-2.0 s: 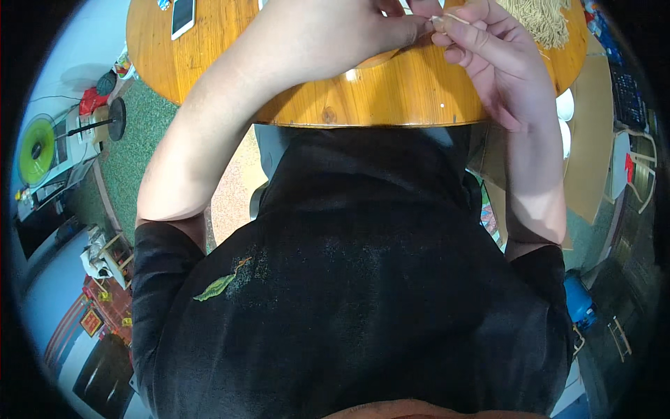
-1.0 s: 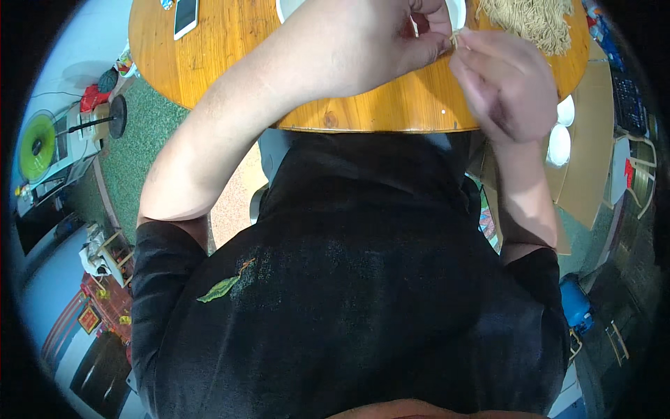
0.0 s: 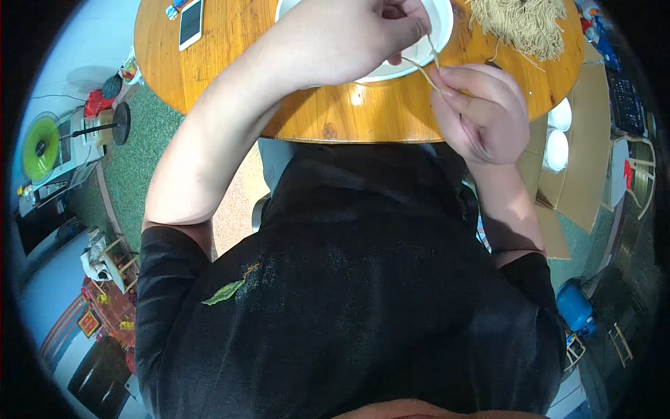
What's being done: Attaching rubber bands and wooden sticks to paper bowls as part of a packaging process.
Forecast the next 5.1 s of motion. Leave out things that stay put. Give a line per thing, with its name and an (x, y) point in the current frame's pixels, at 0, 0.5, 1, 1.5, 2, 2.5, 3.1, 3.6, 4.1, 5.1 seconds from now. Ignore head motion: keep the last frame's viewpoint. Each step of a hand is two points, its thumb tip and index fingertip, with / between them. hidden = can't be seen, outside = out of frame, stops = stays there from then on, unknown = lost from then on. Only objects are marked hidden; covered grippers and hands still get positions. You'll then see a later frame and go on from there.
orange paper bowl with white inside: (366, 21) (366, 21) (353, 88) (409, 113) hidden hidden hidden hidden hidden hidden
piece of tan twine: (429, 73) (439, 79) (333, 104) (312, 150) hidden hidden hidden hidden hidden hidden
left hand: (424, 35)/(426, 44) (428, 60)/(432, 49) (279, 35)/(279, 29) (277, 123)/(286, 95) (330, 70)/(311, 37) (335, 71)/(319, 44) (328, 76)/(314, 53) (329, 76)/(315, 55) (328, 74)/(315, 55) (320, 70)/(306, 52)
right hand: (432, 83)/(450, 90) (451, 87)/(472, 99) (489, 79)/(466, 39) (527, 122)/(441, 59) unknown

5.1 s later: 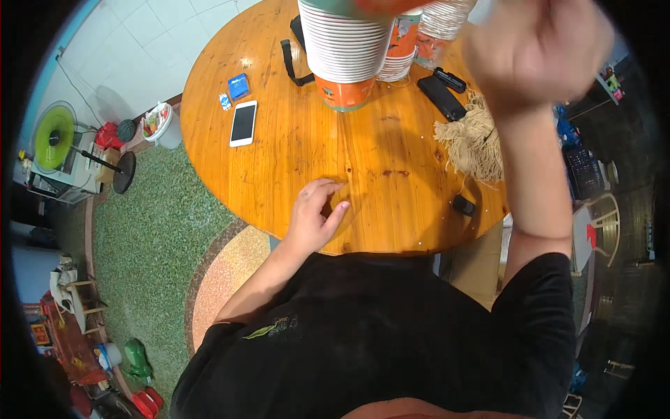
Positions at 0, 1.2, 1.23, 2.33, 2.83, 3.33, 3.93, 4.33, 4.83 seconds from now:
orange paper bowl with white inside: (361, 6) (324, 146) (323, 146) (322, 151) (322, 151) (345, 147) (346, 163) stops
piece of tan twine: hidden (461, 188) (460, 188) (431, 202) (439, 196) (460, 178) (449, 195) (442, 191) (441, 191)
left hand: (346, 204)/(338, 189) (329, 194)/(331, 179) (329, 196)/(331, 180) (364, 220)/(366, 215) (361, 218)/(362, 219) (400, 200)/(395, 173) (356, 188)/(363, 170) (358, 198)/(367, 171) (359, 201)/(370, 173)

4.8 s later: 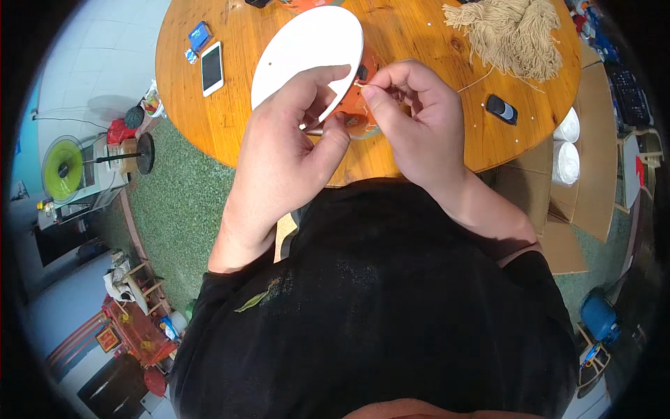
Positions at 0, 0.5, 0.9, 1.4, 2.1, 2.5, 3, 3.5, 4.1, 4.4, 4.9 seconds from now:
orange paper bowl with white inside: (320, 69) (313, 75) (315, 77) (316, 83) (328, 81) (320, 81) (340, 86) (380, 108) (387, 117) (391, 122) (378, 93)
piece of tan twine: (463, 89) (459, 92) (458, 93) (461, 92) (370, 122) (362, 121) (383, 134) (357, 140) (351, 128) (363, 137) (359, 82)
left hand: (335, 120)/(342, 77) (337, 100)/(343, 85) (349, 108)/(353, 103) (356, 115)/(359, 111) (317, 101)/(328, 99) (337, 119)/(343, 101) (335, 131)/(349, 116) (347, 142)/(349, 117) (353, 145)/(351, 109) (359, 139)/(360, 119) (350, 114)/(358, 108)
right hand: (367, 94)/(372, 95) (371, 103)/(375, 101) (370, 113)/(380, 114) (380, 117)/(388, 116) (370, 130)/(374, 129) (365, 133)/(370, 131) (391, 140)/(396, 135) (395, 115)/(390, 108) (370, 118)/(370, 110) (348, 123)/(340, 110) (383, 132)/(375, 119)

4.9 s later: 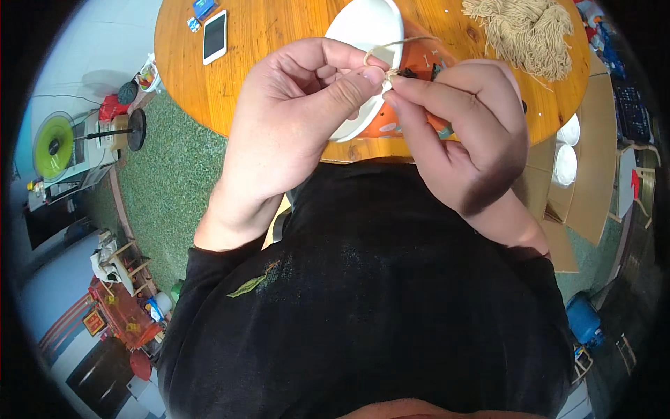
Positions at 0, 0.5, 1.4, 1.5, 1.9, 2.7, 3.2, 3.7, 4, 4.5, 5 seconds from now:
orange paper bowl with white inside: (396, 67) (399, 70) (389, 97) (387, 97) (412, 83) (409, 99) (395, 112) (397, 115) (388, 115) (389, 125) (401, 122)
piece of tan twine: (389, 46) (399, 53) (394, 68) (387, 63) (394, 72) (414, 79) (418, 95) (412, 101) (415, 104) (406, 109) (399, 114)
left hand: (378, 76)/(386, 73) (383, 79)/(388, 73) (380, 90)/(379, 91) (374, 84)/(375, 89) (384, 88)/(394, 96) (401, 106)/(410, 98) (404, 110)/(407, 109) (385, 110)/(392, 106) (383, 112)/(390, 110) (376, 113)/(377, 108) (361, 111)/(370, 106)
right hand: (407, 101)/(405, 85) (413, 88)/(410, 78) (403, 95)/(404, 87) (400, 97)/(403, 86) (407, 117)/(412, 101) (432, 117)/(436, 113) (438, 121)/(437, 114) (440, 131)/(443, 123) (447, 130)/(447, 124) (444, 154)/(447, 152) (449, 132)/(445, 135)

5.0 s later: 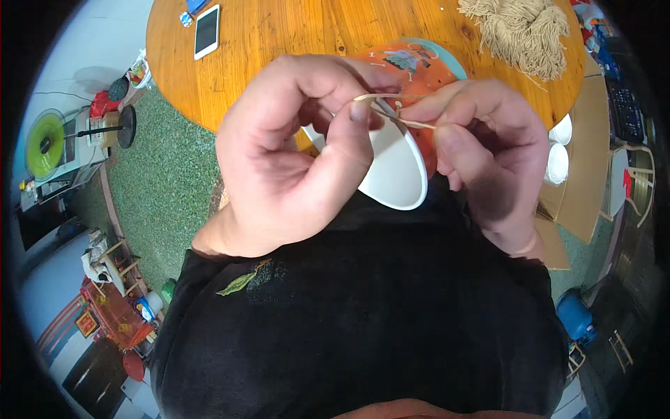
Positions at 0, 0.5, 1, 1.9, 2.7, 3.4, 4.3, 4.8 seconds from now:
orange paper bowl with white inside: (396, 117) (391, 103) (396, 80) (379, 90) (396, 88) (425, 81) (322, 117) (349, 127)
piece of tan twine: (394, 109) (391, 97) (387, 99) (358, 114) (378, 142) (371, 80) (357, 64) (405, 38)
left hand: (354, 105)/(364, 100) (358, 98)/(369, 80) (371, 111)/(369, 101) (336, 110)/(322, 91) (371, 127)/(378, 113) (377, 96)/(383, 92) (135, 29)/outside outside
right hand: (445, 128)/(441, 131) (413, 108)/(413, 97) (406, 111)/(405, 108) (404, 123)/(407, 120) (392, 136)/(400, 127) (399, 105)/(404, 86) (421, 75)/(415, 67) (421, 85)/(418, 67)

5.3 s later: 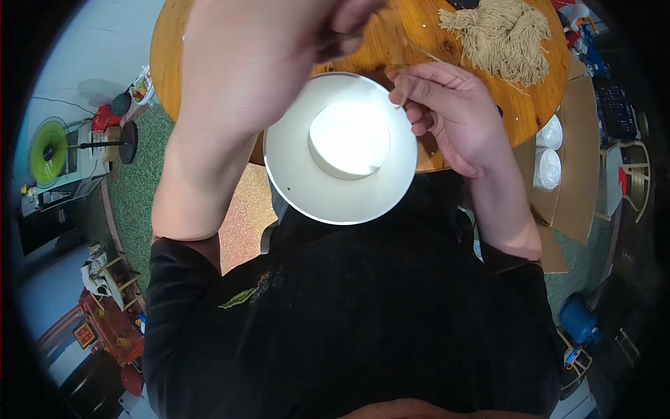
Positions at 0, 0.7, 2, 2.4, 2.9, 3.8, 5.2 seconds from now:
orange paper bowl with white inside: (341, 148) (353, 142) (349, 137) (354, 136) (356, 137) (355, 138) (344, 146)
piece of tan twine: (404, 69) (459, 99) (427, 96) (436, 96) (442, 90) (445, 95) (435, 98)
right hand: (406, 78)/(393, 80) (438, 94)/(421, 82) (427, 88)/(410, 76) (423, 95)/(411, 74) (427, 85)/(413, 78) (412, 90)/(413, 81) (431, 97)/(437, 91)

